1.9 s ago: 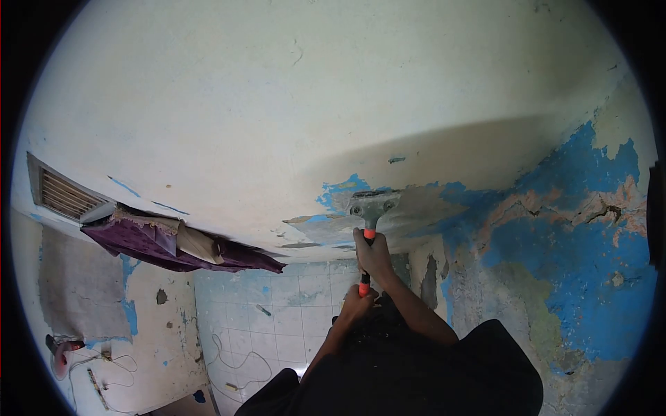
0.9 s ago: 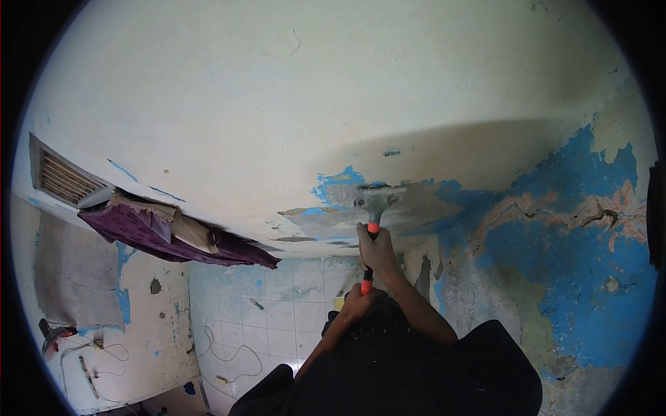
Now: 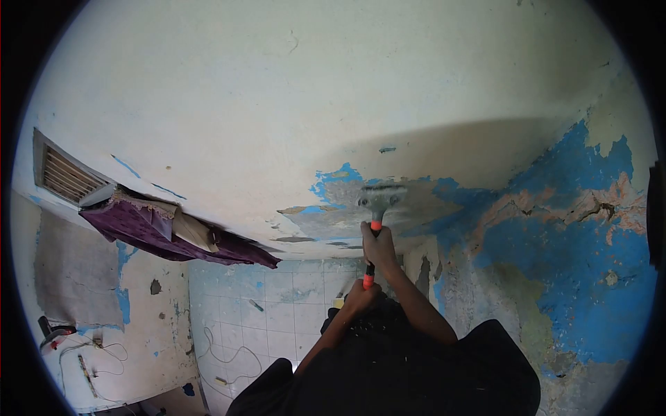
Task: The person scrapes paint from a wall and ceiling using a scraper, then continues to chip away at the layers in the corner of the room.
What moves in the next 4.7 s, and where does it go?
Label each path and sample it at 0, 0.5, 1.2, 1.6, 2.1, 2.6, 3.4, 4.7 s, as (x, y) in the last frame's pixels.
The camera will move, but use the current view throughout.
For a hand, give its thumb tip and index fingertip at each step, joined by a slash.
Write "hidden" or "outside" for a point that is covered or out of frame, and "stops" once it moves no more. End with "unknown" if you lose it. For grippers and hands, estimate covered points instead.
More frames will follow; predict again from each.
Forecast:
paint scraper with orange and black handle: (376, 226) (375, 220) (358, 228) (353, 231) (353, 230) (356, 231) (401, 227) (405, 222)
left hand: (378, 287)/(373, 295) (379, 285)/(375, 292) (370, 292)/(365, 298) (366, 294)/(363, 300) (366, 293)/(361, 298) (365, 290)/(361, 297) (383, 281)/(382, 285) (365, 277)/(362, 263)
right hand: (363, 220)/(368, 241) (361, 216)/(366, 238) (344, 224)/(350, 246) (339, 229)/(346, 248) (338, 228)/(344, 248) (342, 229)/(347, 246) (389, 220)/(395, 238) (391, 212)/(398, 233)

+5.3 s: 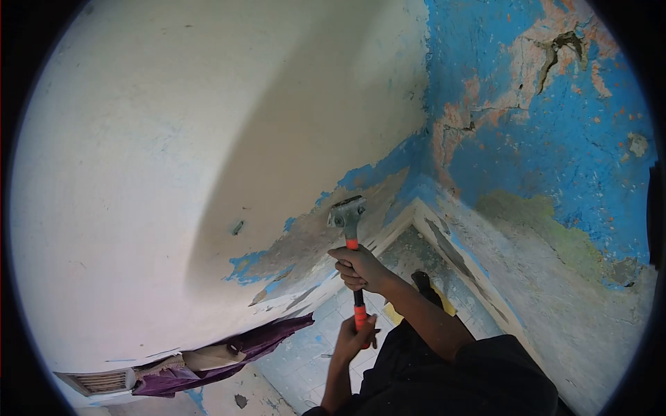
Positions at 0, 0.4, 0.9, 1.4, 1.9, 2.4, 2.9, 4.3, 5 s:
paint scraper with orange and black handle: (352, 245) (358, 244) (357, 241) (362, 236) (373, 223) (373, 227) (393, 207) (381, 218) (376, 221)
left hand: (374, 318)/(372, 327) (360, 306)/(381, 320) (357, 307)/(374, 326) (361, 305)/(375, 325) (363, 293)/(377, 311) (367, 299)/(381, 318) (383, 275)/(390, 297) (375, 288)/(383, 310) (371, 290)/(383, 312)
right hand: (332, 250)/(351, 262) (339, 249)/(359, 260) (338, 247)/(358, 259) (342, 241)/(364, 254) (358, 221)/(370, 239) (375, 220)/(365, 239) (390, 202)/(381, 221) (380, 211)/(373, 231) (378, 219)/(374, 243)

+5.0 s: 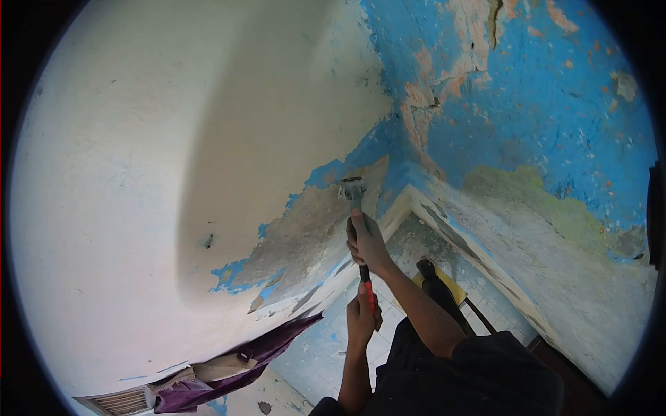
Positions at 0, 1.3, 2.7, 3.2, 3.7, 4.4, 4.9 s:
paint scraper with orange and black handle: (356, 215) (369, 190) (365, 197) (362, 201) (362, 205) (368, 200) (357, 219)
left hand: (360, 286)/(376, 307) (367, 267)/(378, 292) (368, 277)/(381, 301) (371, 282)/(384, 306) (374, 282)/(386, 305) (364, 268)/(373, 295) (358, 296)/(366, 286)
right hand: (356, 214)/(355, 238) (369, 186)/(365, 209) (367, 193)/(361, 217) (364, 197)/(359, 221) (357, 202)/(358, 225) (368, 183)/(363, 204) (342, 216)/(351, 232)

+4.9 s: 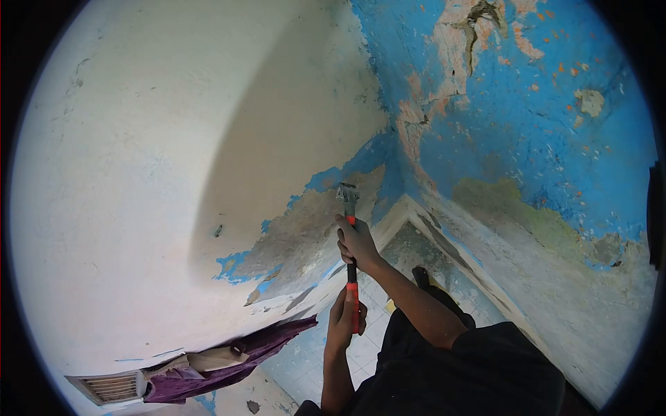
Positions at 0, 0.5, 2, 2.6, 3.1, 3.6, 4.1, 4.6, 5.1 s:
paint scraper with orange and black handle: (351, 222) (364, 206) (355, 218) (364, 203) (369, 197) (360, 207) (357, 210) (364, 202) (360, 205)
left hand: (348, 292)/(356, 284) (363, 280)/(357, 266) (360, 291)/(354, 280) (364, 275)/(359, 265) (369, 271)/(364, 258) (367, 282)/(359, 270) (360, 286)/(354, 274) (367, 275)/(362, 264) (366, 283)/(359, 269)
right hand: (338, 219)/(345, 233) (348, 207)/(355, 219) (341, 218)/(353, 230) (350, 201)/(359, 215) (356, 198)/(365, 210) (346, 208)/(355, 222) (344, 208)/(353, 221) (351, 200)/(358, 213) (347, 203)/(356, 217)

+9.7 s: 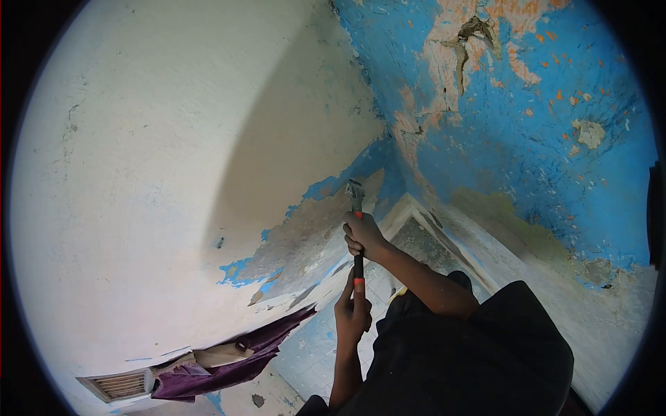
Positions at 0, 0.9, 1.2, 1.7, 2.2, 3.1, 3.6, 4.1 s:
paint scraper with orange and black handle: (358, 216) (356, 229) (347, 236) (347, 234) (348, 238) (347, 231) (344, 223) (347, 225)
left hand: (362, 285)/(356, 273) (383, 282)/(381, 292) (387, 275)/(389, 284) (390, 273)/(393, 281) (388, 271)/(392, 279) (388, 267)/(391, 272) stops
right hand: (344, 216)/(355, 227) (344, 228)/(352, 240) (335, 235)/(344, 240) (337, 235)/(344, 237) (336, 236)/(344, 240) (336, 230)/(341, 229) (331, 223)/(334, 221) (335, 226)/(338, 223)

